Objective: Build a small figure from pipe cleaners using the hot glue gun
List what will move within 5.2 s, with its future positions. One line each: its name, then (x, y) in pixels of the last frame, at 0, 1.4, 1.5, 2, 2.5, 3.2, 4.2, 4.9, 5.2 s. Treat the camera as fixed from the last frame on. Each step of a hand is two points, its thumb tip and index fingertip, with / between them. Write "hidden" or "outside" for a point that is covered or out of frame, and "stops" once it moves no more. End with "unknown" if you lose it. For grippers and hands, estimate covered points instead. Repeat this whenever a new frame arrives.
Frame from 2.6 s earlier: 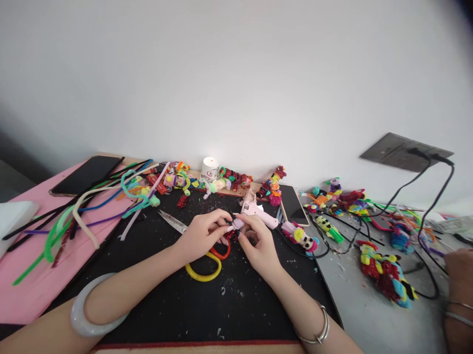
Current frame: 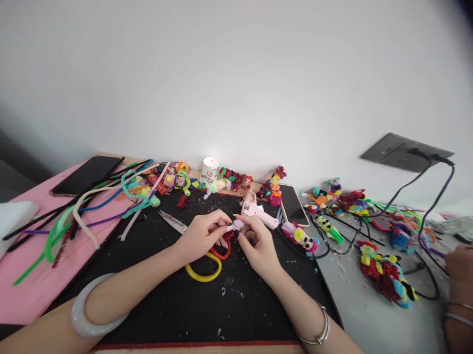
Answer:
red and lilac pipe cleaner figure: (234, 228) (234, 229) (234, 229) (234, 229) (234, 229) (234, 229) (237, 225) (223, 209) (224, 208)
left hand: (230, 227)/(231, 227) (230, 228)/(231, 227) (230, 229)/(231, 228) (231, 228)/(230, 227) (231, 228)/(232, 227) (231, 229)/(232, 228) (234, 233)/(234, 224) (226, 218)/(220, 210) (222, 215)/(221, 207)
right hand: (240, 234)/(234, 218) (242, 235)/(235, 219) (241, 235)/(234, 219) (241, 234)/(235, 218) (241, 234)/(235, 219) (240, 234)/(233, 219) (244, 229)/(239, 214) (265, 213)/(263, 223) (262, 221)/(263, 205)

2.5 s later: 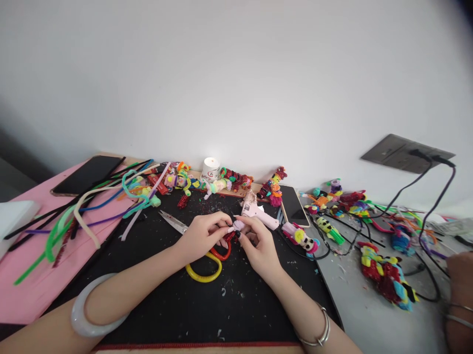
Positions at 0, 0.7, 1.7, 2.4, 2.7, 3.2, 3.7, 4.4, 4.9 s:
red and lilac pipe cleaner figure: (234, 229) (235, 229) (238, 225) (224, 209) (224, 208) (225, 212) (218, 212) stops
pink hot glue gun: (259, 212) (259, 212) (259, 212) (259, 212) (252, 210) (264, 207) (254, 216) (249, 221) (250, 221)
left hand: (231, 229)/(232, 228) (232, 230)/(232, 229) (234, 234)/(234, 225) (226, 218)/(221, 210) (222, 215)/(221, 208) (222, 214)/(221, 211) (217, 203)/(219, 201) stops
right hand: (242, 235)/(235, 219) (241, 235)/(233, 219) (245, 230)/(239, 214) (265, 214)/(263, 224) (262, 222)/(263, 206) (265, 219)/(266, 202) (251, 225)/(250, 220) (248, 230)/(244, 223) (249, 230)/(247, 226)

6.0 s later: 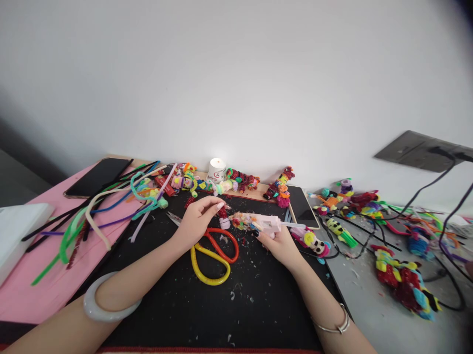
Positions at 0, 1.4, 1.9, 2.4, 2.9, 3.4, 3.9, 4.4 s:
red and lilac pipe cleaner figure: (223, 216) hidden (215, 201) (216, 203) (217, 205) (221, 220) (231, 232) (230, 234)
teal pipe cleaner: (144, 200) (144, 200) (145, 184) (146, 159) (266, 182) (278, 227) (264, 239) (257, 237)
left hand: (222, 204)/(226, 206) (217, 196)/(222, 198) (211, 192)/(212, 191) (210, 190)/(215, 191) (214, 193)/(215, 194) (223, 204)/(224, 206) (232, 222)/(233, 218) (236, 222)/(234, 220)
right hand: (256, 232)/(253, 227) (187, 218)/(176, 215) unknown

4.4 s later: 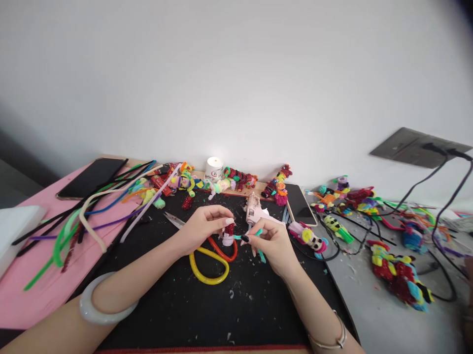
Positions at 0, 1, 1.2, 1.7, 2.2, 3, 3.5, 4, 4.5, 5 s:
red and lilac pipe cleaner figure: (228, 233) (229, 236) (230, 237) (231, 241) (233, 244) (245, 228) (242, 224) stops
left hand: (234, 220)/(232, 219) (237, 224)/(234, 224) (237, 226)/(234, 226) (239, 229)/(236, 227) (241, 232)/(238, 230) (244, 232)/(243, 223) (241, 227)/(239, 222) (239, 225)/(236, 221) (240, 228)/(238, 222) (241, 228)/(239, 223)
right hand: (243, 237)/(250, 238) (238, 239)/(244, 240) (238, 239)/(244, 238) (238, 239)/(240, 235) (237, 238)/(237, 235) (249, 228)/(249, 223) (249, 228)/(250, 219) (247, 232)/(247, 235) stops

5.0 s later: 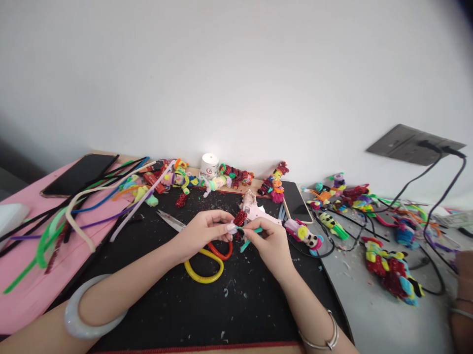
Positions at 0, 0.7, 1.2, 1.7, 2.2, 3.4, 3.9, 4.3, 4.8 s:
red and lilac pipe cleaner figure: (236, 222) (234, 220) (235, 221) (235, 220) (236, 221) (235, 227) (235, 232) stops
left hand: (236, 226)/(234, 221) (234, 222)/(233, 220) (234, 225)/(234, 224) (234, 224)/(230, 221) (234, 226)/(229, 223) (234, 232)/(235, 230) (234, 238)/(233, 237) stops
right hand: (243, 229)/(244, 232) (244, 228)/(244, 232) (243, 232)/(245, 233) (244, 231)/(249, 237) (243, 233)/(248, 238) (242, 235)/(244, 240) (241, 238)/(246, 237) stops

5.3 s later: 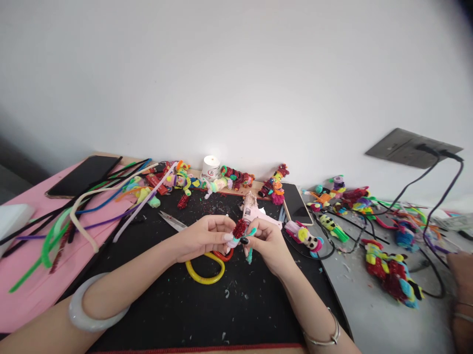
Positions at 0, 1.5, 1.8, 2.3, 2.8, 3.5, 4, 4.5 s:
red and lilac pipe cleaner figure: (237, 233) (237, 237) (237, 240) (238, 221) stops
left hand: (234, 236)/(235, 231) (234, 242)/(227, 238) (234, 245)/(228, 241) (233, 221)/(232, 219) (237, 228)/(236, 220) (233, 224)/(234, 219) (232, 226)/(230, 224) (230, 227)/(233, 231)
right hand: (242, 239)/(248, 239) (241, 243)/(246, 243) (240, 246)/(245, 244) (244, 228)/(244, 229) (242, 227)/(245, 231) (242, 230)/(243, 235) (241, 231)/(242, 239) (241, 233)/(241, 242)

